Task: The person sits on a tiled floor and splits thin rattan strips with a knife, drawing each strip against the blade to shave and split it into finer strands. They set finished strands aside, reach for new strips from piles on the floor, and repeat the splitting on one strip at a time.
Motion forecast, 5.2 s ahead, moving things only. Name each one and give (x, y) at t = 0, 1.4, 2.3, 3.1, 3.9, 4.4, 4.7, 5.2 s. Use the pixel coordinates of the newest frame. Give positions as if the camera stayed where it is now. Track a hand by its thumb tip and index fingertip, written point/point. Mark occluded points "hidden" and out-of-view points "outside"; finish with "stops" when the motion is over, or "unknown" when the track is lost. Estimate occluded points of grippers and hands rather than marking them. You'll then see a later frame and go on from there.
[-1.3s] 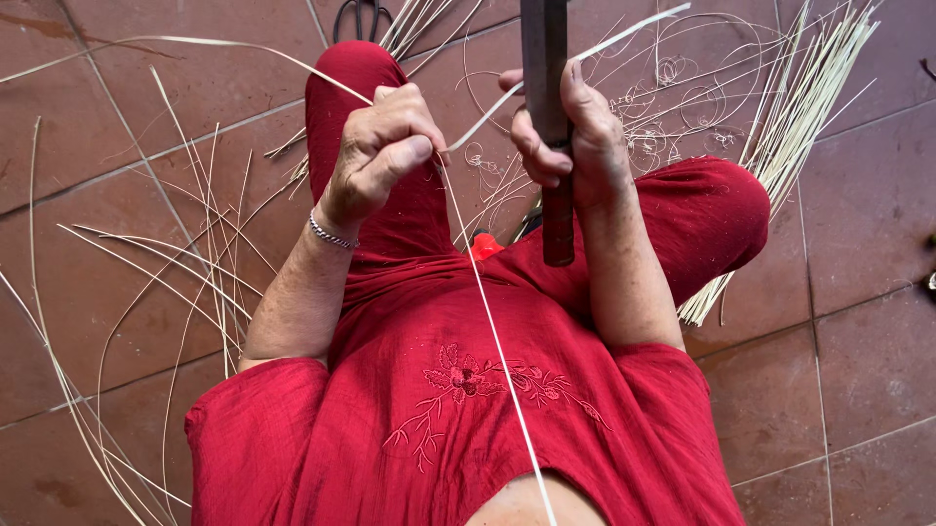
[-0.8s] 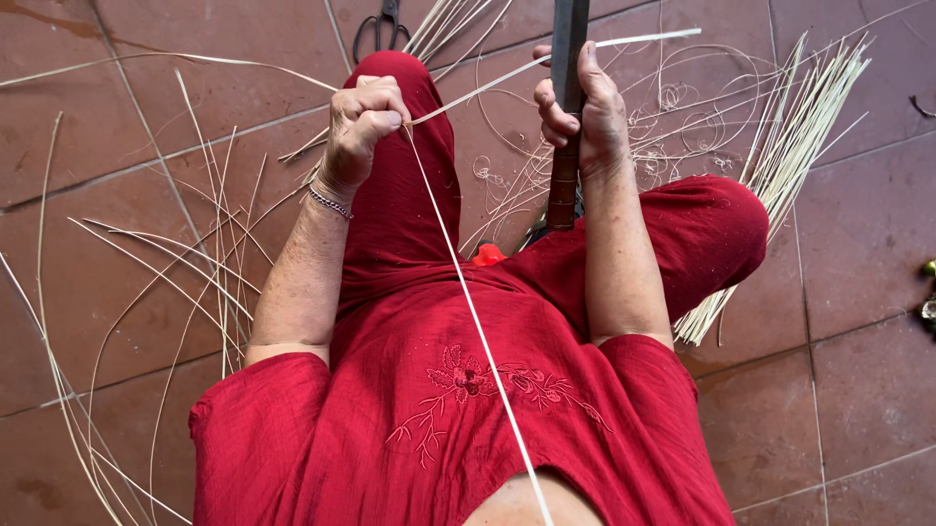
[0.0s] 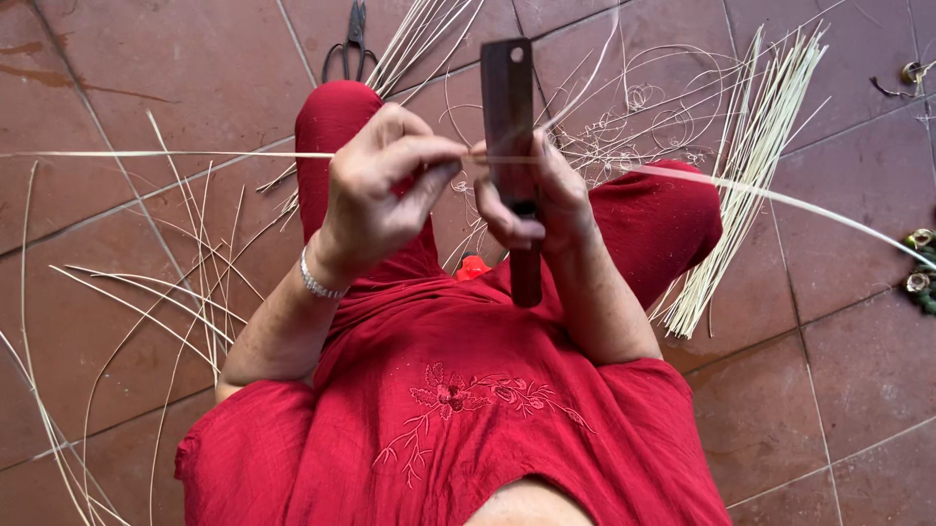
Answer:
cleaver knife with wooden handle: (515, 168) (594, 148) (515, 172) (528, 110) (533, 99) (539, 115) (502, 163) (559, 510)
long split rattan strip: (471, 156) (451, 243) (443, 164) (393, 133) (379, 87) (421, 96) (463, 155) (496, 505)
left hand: (458, 164)/(460, 150) (439, 251)/(438, 238) (444, 172)/(435, 164) (389, 136)/(386, 134) (376, 91)/(377, 92) (412, 110)/(412, 105) (457, 166)/(454, 155) outside/(450, 475)
right hand: (547, 140)/(477, 152) (647, 84)/(558, 106) (556, 148)/(476, 141) (552, 47)/(495, 51) (570, 44)/(495, 31) (579, 73)/(504, 61) (522, 145)/(462, 140) (590, 465)/(473, 487)

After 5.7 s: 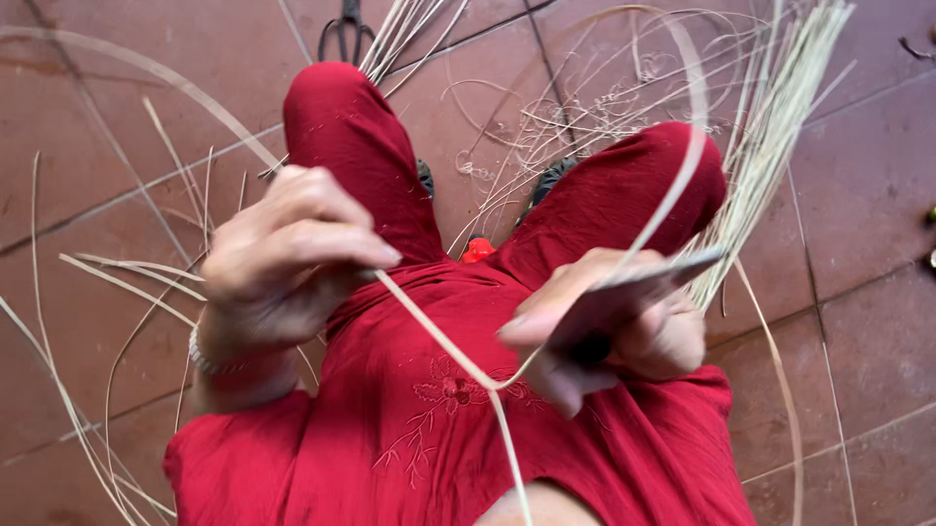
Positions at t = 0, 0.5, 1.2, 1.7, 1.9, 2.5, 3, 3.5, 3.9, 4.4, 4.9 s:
cleaver knife with wooden handle: (614, 307) (577, 125) (576, 71) (571, 72) (534, 87) (469, 124) (500, 103) (516, 112) (523, 106) (524, 115) (582, 216)
long split rattan strip: (490, 384) (446, 237) (382, 160) (355, 135) (355, 110) (409, 120) (408, 109) (402, 121) (411, 70) (459, 68) (533, 227)
left hand: (397, 269)/(388, 248) (405, 235)/(401, 220) (372, 171)/(372, 169) (337, 139)/(348, 144) (352, 115)/(353, 113) (396, 122)/(395, 121) (413, 111)/(414, 107) (417, 117)/(421, 116) (398, 48)/(398, 47) (438, 73)/(440, 68) (518, 220)/(515, 219)
right hand: (664, 301)/(515, 325) (633, 69)/(534, 87) outside outside (576, 54)/(483, 15) (498, 75)/(427, 100) (516, 16)/(446, 48) (522, 9)/(458, 45) (559, 33)/(475, 17) (564, 60)/(487, 58) (625, 207)/(533, 208)

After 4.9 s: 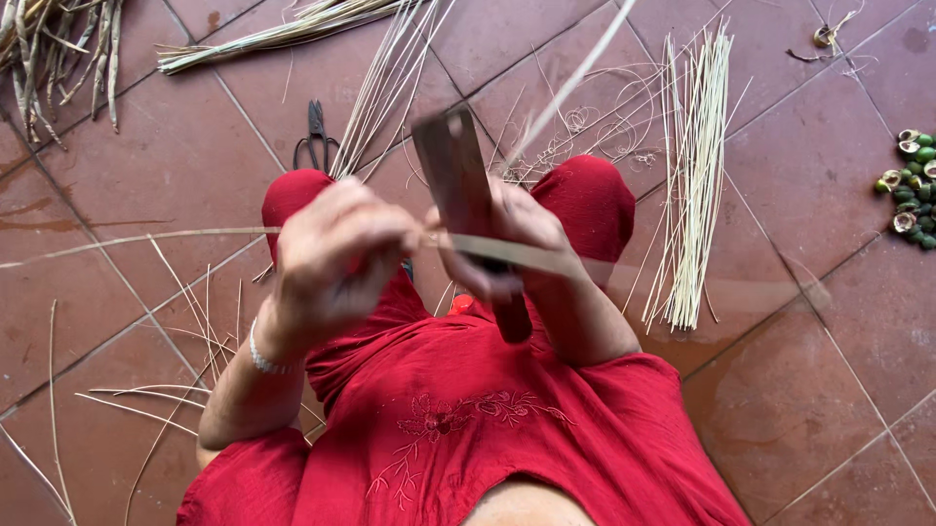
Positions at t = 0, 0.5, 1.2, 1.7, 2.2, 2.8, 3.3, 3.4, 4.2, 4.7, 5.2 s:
cleaver knife with wooden handle: (471, 219) (482, 462) (542, 260) (501, 207) (486, 171) (475, 146) (478, 137) (479, 135) (435, 184) stops
long split rattan strip: (431, 237) (497, 442) (463, 372) (449, 302) (424, 248) (401, 228) (370, 206) (367, 204) (398, 170) stops
left hand: (418, 234)/(410, 231) (432, 500)/(443, 443) (438, 352)/(434, 331) (439, 312)/(442, 294) (417, 265)/(412, 252) (375, 218)/(372, 236) (343, 196)/(337, 217) (337, 198)/(336, 210) (392, 179)/(385, 172) stops
right hand: (502, 203)/(430, 222) (550, 416)/(473, 468) (587, 241)/(501, 265) (535, 161)/(466, 181) (514, 115)/(455, 126) (485, 82)/(437, 96) (487, 61)/(437, 76) (490, 62)/(441, 78) (456, 149)/(394, 149) (461, 158)/(402, 167) (463, 157)/(397, 164)

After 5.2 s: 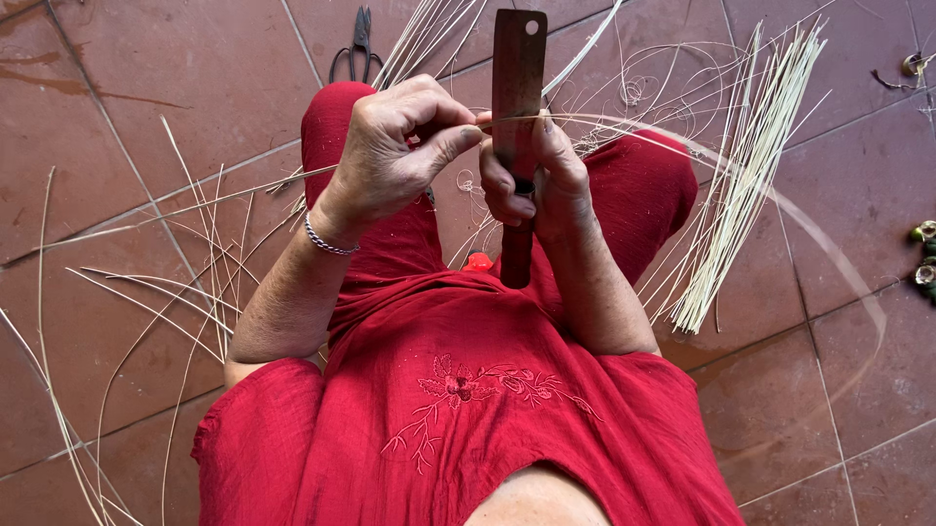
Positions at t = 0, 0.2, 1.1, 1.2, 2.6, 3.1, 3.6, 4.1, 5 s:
cleaver knife with wooden handle: (516, 146) (524, 164) (515, 200) (515, 208) (530, 193) (557, 192) (564, 179) (534, 206) (514, 211)
long split rattan strip: (487, 123) (475, 151) (467, 202) (466, 198) (473, 189) (438, 86) (465, 108) (493, 158) (487, 170)
left hand: (477, 136)/(469, 128) (461, 153)/(456, 150) (436, 202)/(430, 198) (447, 196)/(441, 190) (459, 194)/(453, 185) (422, 104)/(423, 110) (459, 123)/(445, 125) (482, 168)/(478, 160) (476, 171)/(459, 175)
right hand: (554, 122)/(480, 114) (567, 152)/(490, 135) (545, 199)/(472, 185) (550, 207)/(477, 182) (558, 201)/(488, 158) (601, 175)/(531, 126) (611, 150)/(542, 115) (565, 159)/(501, 146) (542, 173)/(482, 166)

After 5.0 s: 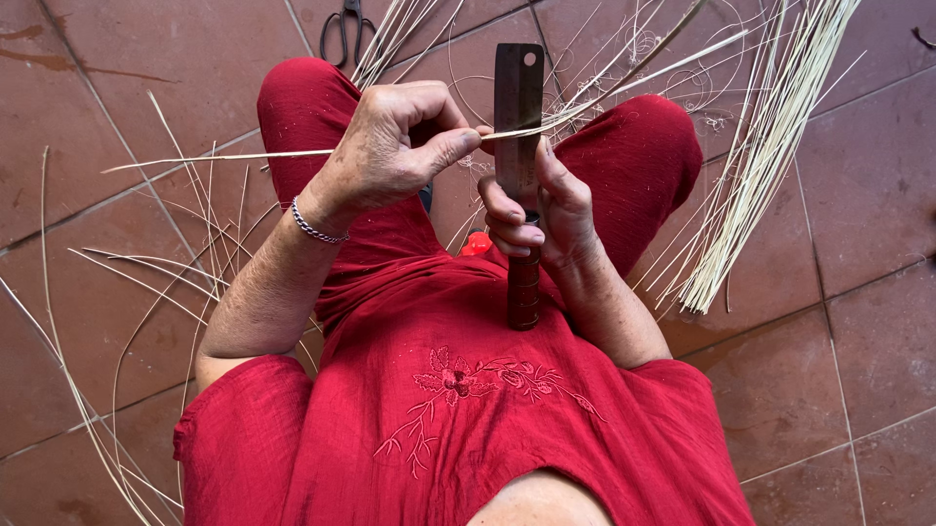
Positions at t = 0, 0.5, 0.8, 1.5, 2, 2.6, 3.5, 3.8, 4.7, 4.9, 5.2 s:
cleaver knife with wooden handle: (519, 183) (509, 178) (497, 176) (435, 168) (426, 127) (504, 119) (514, 166) (508, 164) (484, 334) (417, 461) (434, 440)
long split rattan strip: (488, 136) (480, 133) (477, 133) (442, 136) (452, 103) (475, 78) (477, 136) (476, 130) (486, 328) (444, 454) (444, 394)
left hand: (477, 138)/(457, 143) (466, 136)/(450, 140) (463, 135)/(449, 140) outside (853, 214)/(891, 190) (431, 93)/(435, 80) (462, 137)/(457, 138) (459, 132)/(454, 135) (416, 297)/(407, 287) (414, 418)/(408, 378) (383, 345)/(371, 316)
right hand: (551, 139)/(483, 132) (541, 134)/(475, 127) (531, 127)/(469, 126) (449, 145)/(413, 157) (463, 115)/(423, 124) (541, 71)/(467, 73) (542, 132)/(470, 131) (535, 129)/(468, 124) (520, 334)/(466, 320) (515, 461)/(455, 419) (560, 429)/(467, 388)

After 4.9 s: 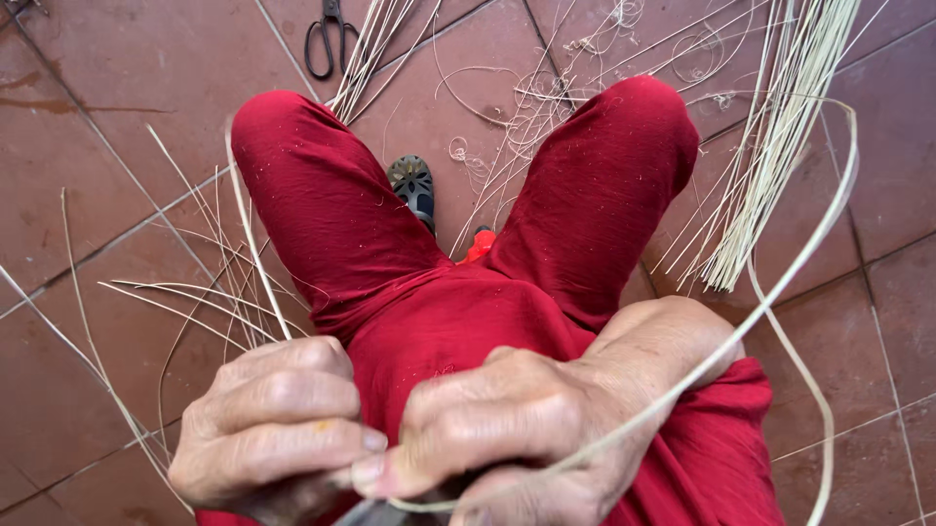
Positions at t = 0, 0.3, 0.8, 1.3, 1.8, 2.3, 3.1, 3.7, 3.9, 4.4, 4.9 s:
cleaver knife with wooden handle: (373, 514) (385, 494) (544, 218) (550, 144) (542, 110) (538, 163) (418, 181) (463, 107) (467, 92) (482, 71) (534, 67)
long split rattan strip: (402, 503) (401, 440) (401, 311) (374, 230) (354, 198) (326, 181) (382, 168) (349, 130) (338, 131) (326, 113) (323, 100)
left hand: (374, 465)/(363, 426) (341, 390)/(327, 362) (400, 320)/(351, 316) (355, 234)/(333, 229) (346, 203)/(337, 202) (321, 178)/(308, 184) (324, 184)/(320, 187) (333, 139)/(309, 158) (315, 138)/(296, 156) (327, 102)/(291, 121) (331, 83)/(283, 101)
right hand: (476, 502)/(411, 466) (514, 472)/(422, 432) (599, 236)/(501, 239) (602, 81)/(513, 102) (580, 25)/(513, 42) (582, 143)/(454, 97) (437, 156)/(383, 161) (471, 39)/(417, 54) (465, 17)/(417, 32) outside outside

